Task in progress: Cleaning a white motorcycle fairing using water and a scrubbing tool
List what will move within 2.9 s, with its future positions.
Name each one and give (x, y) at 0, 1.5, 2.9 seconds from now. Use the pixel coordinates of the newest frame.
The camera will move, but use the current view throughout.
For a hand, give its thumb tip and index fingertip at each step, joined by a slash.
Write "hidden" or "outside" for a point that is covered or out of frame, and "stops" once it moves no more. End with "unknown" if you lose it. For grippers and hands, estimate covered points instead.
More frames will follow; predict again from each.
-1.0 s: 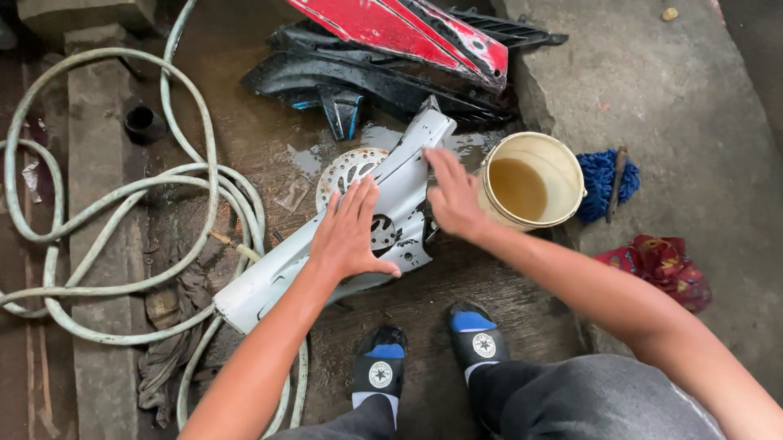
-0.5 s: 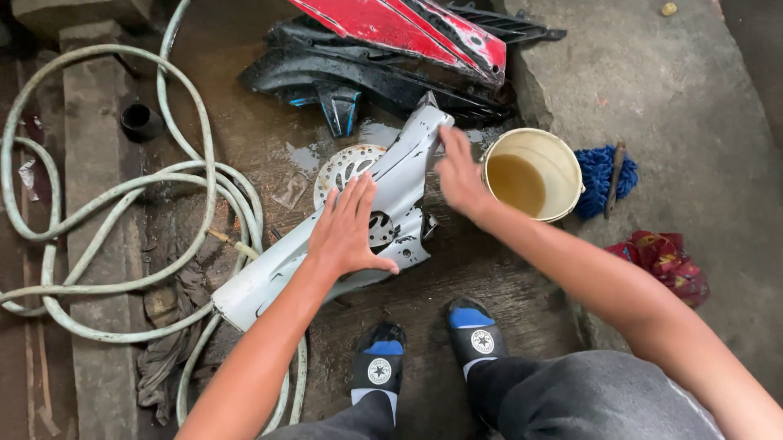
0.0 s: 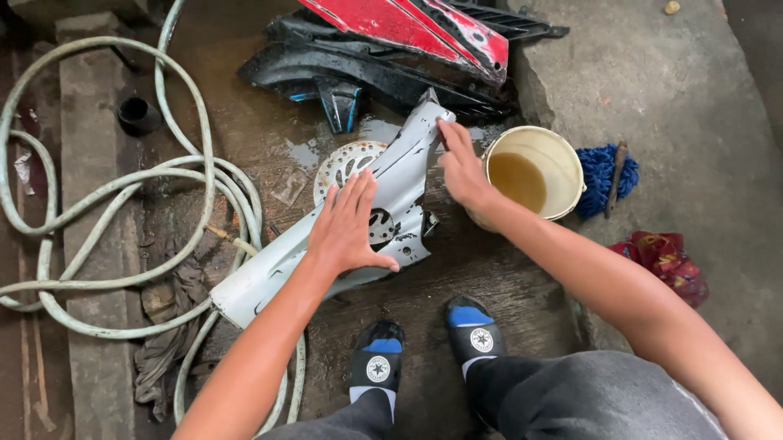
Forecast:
small scrubbing pad: (440, 122) (422, 166) (415, 160)
right hand: (441, 162)/(437, 124) (428, 169)/(423, 164) (415, 165)/(405, 161)

